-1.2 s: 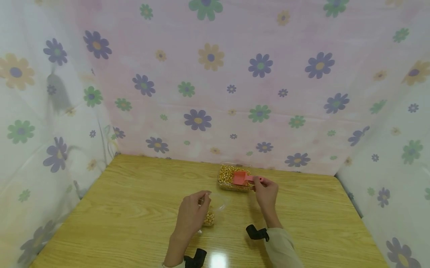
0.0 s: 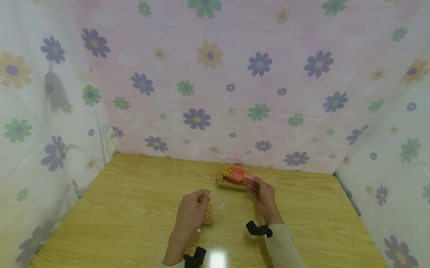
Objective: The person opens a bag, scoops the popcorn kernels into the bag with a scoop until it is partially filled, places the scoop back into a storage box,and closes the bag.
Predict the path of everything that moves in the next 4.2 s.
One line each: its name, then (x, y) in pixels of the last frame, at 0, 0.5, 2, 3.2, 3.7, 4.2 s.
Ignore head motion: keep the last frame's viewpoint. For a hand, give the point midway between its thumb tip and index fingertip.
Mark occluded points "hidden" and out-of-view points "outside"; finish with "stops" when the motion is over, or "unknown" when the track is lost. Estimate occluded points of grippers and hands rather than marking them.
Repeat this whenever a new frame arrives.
pink plastic scoop: (239, 175) (239, 171) (236, 178) (231, 200) (228, 206) (227, 204)
right hand: (248, 176) (252, 177) (251, 186) (248, 204) (244, 206) (241, 203)

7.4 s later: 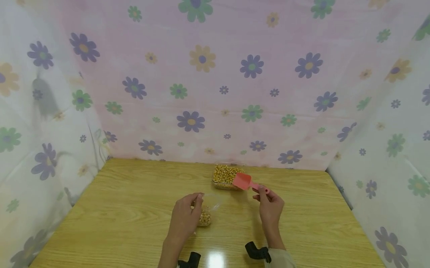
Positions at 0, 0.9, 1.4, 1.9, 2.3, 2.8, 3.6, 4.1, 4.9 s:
pink plastic scoop: (246, 182) (240, 175) (239, 176) (237, 175) (237, 173) (237, 169) (232, 179) (227, 188) (227, 193)
right hand: (255, 185) (244, 178) (246, 175) (247, 176) (249, 179) (250, 176) (246, 185) (241, 192) (242, 193)

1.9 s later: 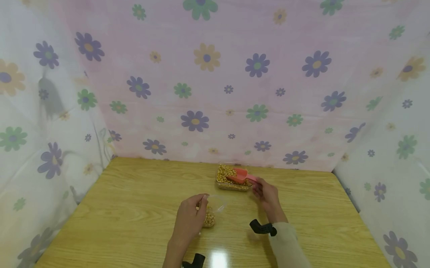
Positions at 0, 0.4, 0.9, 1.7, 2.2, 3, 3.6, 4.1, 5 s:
pink plastic scoop: (241, 176) (241, 173) (242, 170) (236, 179) (231, 188) (231, 194) (229, 198) (232, 198) (230, 202)
right hand: (251, 177) (253, 179) (255, 177) (251, 186) (245, 193) (246, 195) (245, 197) stops

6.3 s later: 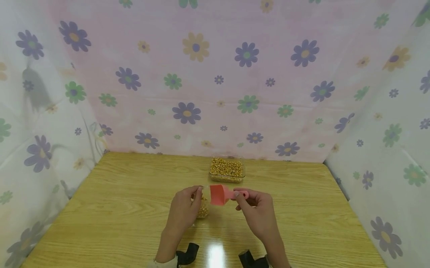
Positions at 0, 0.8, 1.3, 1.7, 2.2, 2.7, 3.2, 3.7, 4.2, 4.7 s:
pink plastic scoop: (223, 195) (240, 174) (241, 169) (235, 168) (233, 168) (234, 165) (232, 167) (225, 173) (223, 182) (222, 192)
right hand: (229, 193) (243, 174) (241, 172) (239, 168) (243, 168) (245, 168) (245, 170) (240, 174) (238, 184) (237, 192)

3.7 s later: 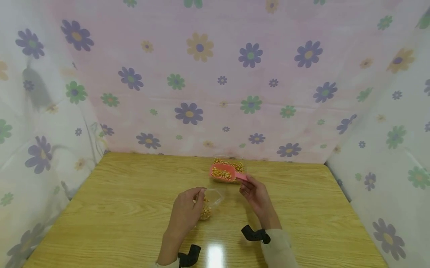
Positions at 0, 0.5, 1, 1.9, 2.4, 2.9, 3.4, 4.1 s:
pink plastic scoop: (227, 173) (225, 183) (224, 193) (223, 195) (223, 196) (223, 196) (224, 196) (228, 198)
right hand: (242, 175) (240, 185) (240, 193) (239, 193) (238, 192) (237, 193) stops

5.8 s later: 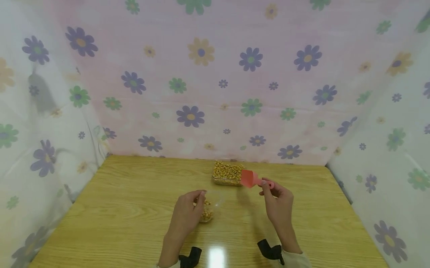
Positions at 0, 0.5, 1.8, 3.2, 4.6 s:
pink plastic scoop: (253, 179) (244, 173) (235, 168) (236, 171) (232, 200)
right hand: (257, 181) (244, 176) (243, 171) (249, 179) (247, 202)

